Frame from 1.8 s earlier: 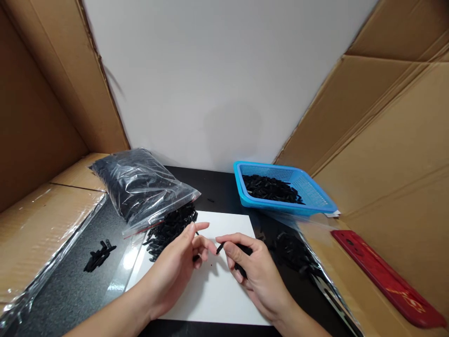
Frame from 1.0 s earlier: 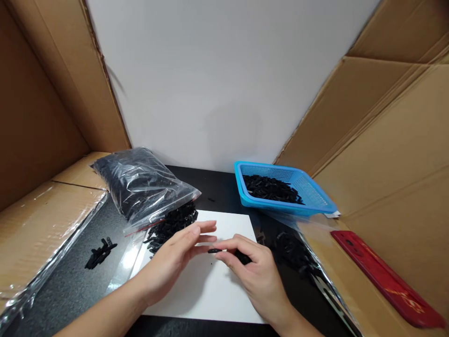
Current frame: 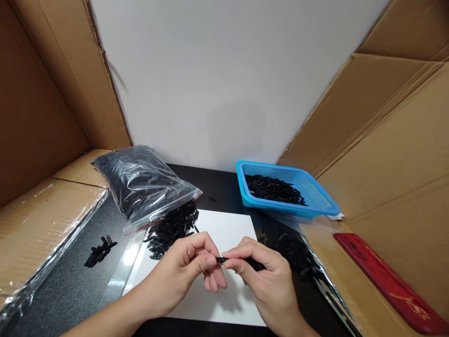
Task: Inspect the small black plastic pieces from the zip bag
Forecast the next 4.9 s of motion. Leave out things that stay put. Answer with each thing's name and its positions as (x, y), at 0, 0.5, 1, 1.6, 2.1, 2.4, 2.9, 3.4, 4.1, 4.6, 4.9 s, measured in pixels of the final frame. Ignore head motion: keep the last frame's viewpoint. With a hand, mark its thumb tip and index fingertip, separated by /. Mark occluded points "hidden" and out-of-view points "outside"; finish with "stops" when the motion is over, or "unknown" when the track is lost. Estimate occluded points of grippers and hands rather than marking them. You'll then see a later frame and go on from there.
handful of black plastic pieces: hidden hidden hidden hidden hidden (193, 221) (198, 246) (200, 253) (200, 253) (207, 259) (207, 257)
small black plastic piece: hidden hidden hidden hidden hidden hidden (220, 241) (225, 245) (237, 240) hidden hidden
left hand: (223, 251)/(218, 267) (199, 231)/(201, 219) (198, 229)/(203, 219) (200, 211)/(197, 221) (202, 218)/(200, 228) (204, 216)/(204, 227) (221, 231)/(216, 253) (216, 232)/(222, 250) (209, 229)/(227, 239) (222, 236)/(225, 224) (222, 236)/(225, 224)
right hand: (224, 256)/(225, 265) (263, 242)/(262, 252) (265, 171)/(266, 179) (265, 166)/(257, 172) (212, 226)/(205, 222) (211, 229)/(204, 215) (221, 243)/(221, 245) (226, 248)/(227, 253) (245, 242)/(244, 251) (223, 247)/(217, 241) (220, 247)/(215, 241)

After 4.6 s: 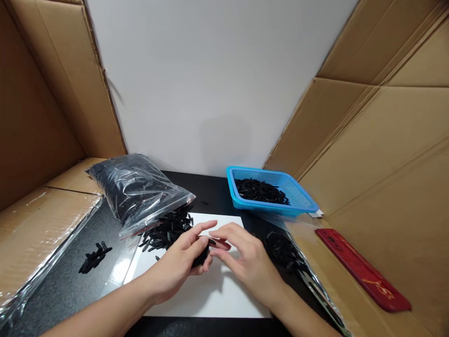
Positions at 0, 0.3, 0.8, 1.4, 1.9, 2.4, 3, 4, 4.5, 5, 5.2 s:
handful of black plastic pieces: (201, 256) (200, 254) (194, 240) (193, 246) (194, 236) (191, 235) (192, 238) (193, 245) (194, 241) (193, 240) (191, 248)
small black plastic piece: hidden hidden hidden hidden hidden hidden hidden (214, 241) (216, 243) (214, 239) (233, 227)
left hand: (213, 233)/(217, 224) (213, 233)/(217, 225) (215, 236)/(214, 240) (204, 223)/(213, 239) (214, 236)/(210, 235) (214, 236)/(207, 239) (213, 229)/(203, 244) (211, 235)/(211, 237) (217, 232)/(210, 248) (214, 230)/(208, 246) (211, 230)/(208, 239)
right hand: (215, 244)/(209, 239) (212, 245)/(207, 239) (218, 237)/(217, 239) (216, 238)/(218, 242) (221, 239)/(221, 237) (219, 240)/(219, 240) (206, 244)/(209, 253) (216, 240)/(215, 244) (217, 238)/(217, 246) (219, 239)/(213, 241) (240, 232)/(237, 236)

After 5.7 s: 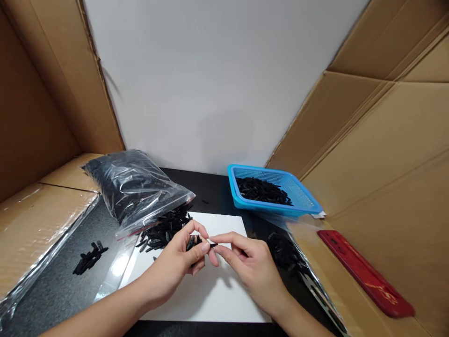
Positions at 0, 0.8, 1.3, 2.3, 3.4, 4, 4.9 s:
handful of black plastic pieces: (193, 243) (194, 245) (193, 242) (183, 235) (182, 238) (183, 246) (181, 236)
small black plastic piece: (213, 245) (216, 241) (233, 228) hidden hidden hidden hidden
left hand: (214, 239)/(207, 241) (216, 237)/(213, 242) (215, 238)/(208, 242) (205, 224)/(203, 236) (208, 232)/(201, 241) (201, 225)/(207, 227) (208, 242)/(194, 240)
right hand: (217, 245)/(209, 245) (221, 241)/(215, 241) (239, 232)/(234, 235) (209, 230)/(208, 233) (215, 218)/(214, 229) (209, 225)/(212, 232) (202, 239)/(198, 237)

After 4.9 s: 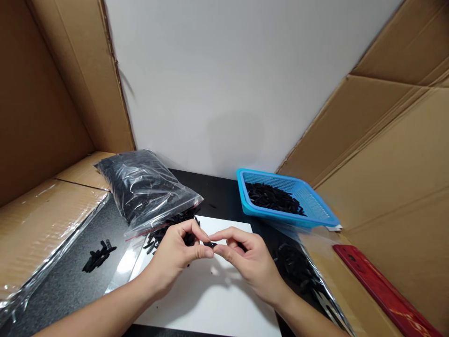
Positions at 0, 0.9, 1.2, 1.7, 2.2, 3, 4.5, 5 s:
handful of black plastic pieces: (190, 241) (199, 243) (198, 247) (196, 251) (195, 253) (196, 240) (195, 243) (190, 239)
left hand: (218, 250)/(203, 245) (220, 238)/(212, 240) (215, 231)/(205, 240) (215, 229)/(216, 254) (215, 229)/(211, 249) (218, 237)/(215, 242) (214, 230)/(206, 241) (213, 231)/(210, 238)
right hand: (212, 246)/(207, 243) (228, 224)/(230, 244) (212, 241)/(210, 247) (219, 233)/(215, 236) (225, 229)/(224, 232) (217, 233)/(213, 235) (221, 228)/(225, 236) (222, 228)/(221, 229)

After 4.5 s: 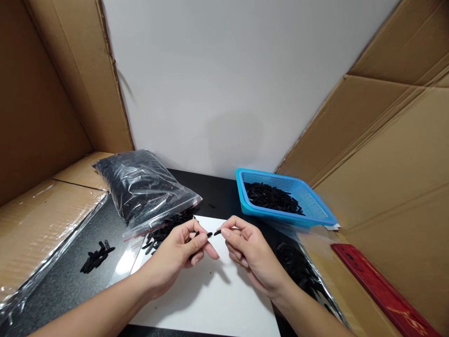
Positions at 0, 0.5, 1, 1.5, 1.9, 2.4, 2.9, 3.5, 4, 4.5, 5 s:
left hand: (213, 230)/(204, 241) (211, 231)/(208, 237) (211, 230)/(205, 240) (215, 240)/(209, 242) (213, 236)/(218, 229) (212, 235)/(208, 239) (213, 234)/(213, 227) (215, 232)/(207, 243) (211, 234)/(209, 239) (213, 235)/(212, 231) (215, 233)/(207, 236)
right hand: (220, 228)/(224, 236) (220, 228)/(220, 228) (222, 227)/(223, 230) (214, 231)/(215, 241) (218, 229)/(213, 229) (217, 231)/(212, 229) (228, 220)/(231, 237) (222, 224)/(220, 238) (216, 231)/(220, 241) (219, 232)/(217, 233) (235, 219)/(239, 239)

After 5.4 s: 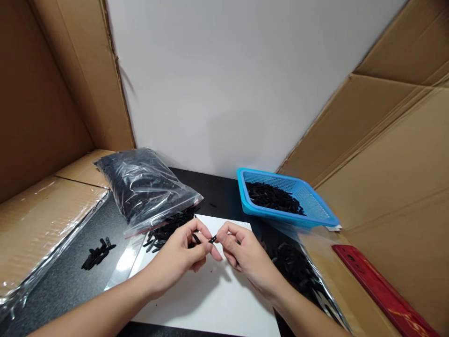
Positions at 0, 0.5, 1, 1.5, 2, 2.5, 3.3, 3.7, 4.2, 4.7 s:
handful of black plastic pieces: (194, 242) (194, 246) (190, 249) (191, 253) (192, 250) (195, 249) (192, 245) (184, 241) (183, 238) (183, 237)
handful of black plastic pieces: (244, 248) (242, 252) (242, 252) (238, 249) (238, 248) (242, 264) (238, 252) (229, 245) (233, 245) (229, 242)
left hand: (217, 243)/(209, 239) (210, 227)/(212, 227) (211, 225)/(214, 233) (214, 235)/(215, 231) (212, 231)/(215, 227) (225, 248)/(216, 248) (217, 235)/(217, 232) (203, 221)/(203, 217) (200, 218)/(200, 213) (199, 216)/(199, 212)
right hand: (215, 230)/(220, 244) (222, 222)/(223, 230) (224, 223)/(225, 233) (229, 223)/(226, 242) (227, 222)/(223, 236) (221, 229)/(233, 242) (226, 216)/(225, 247) (232, 210)/(210, 221) (219, 230)/(216, 222) (235, 214)/(213, 221)

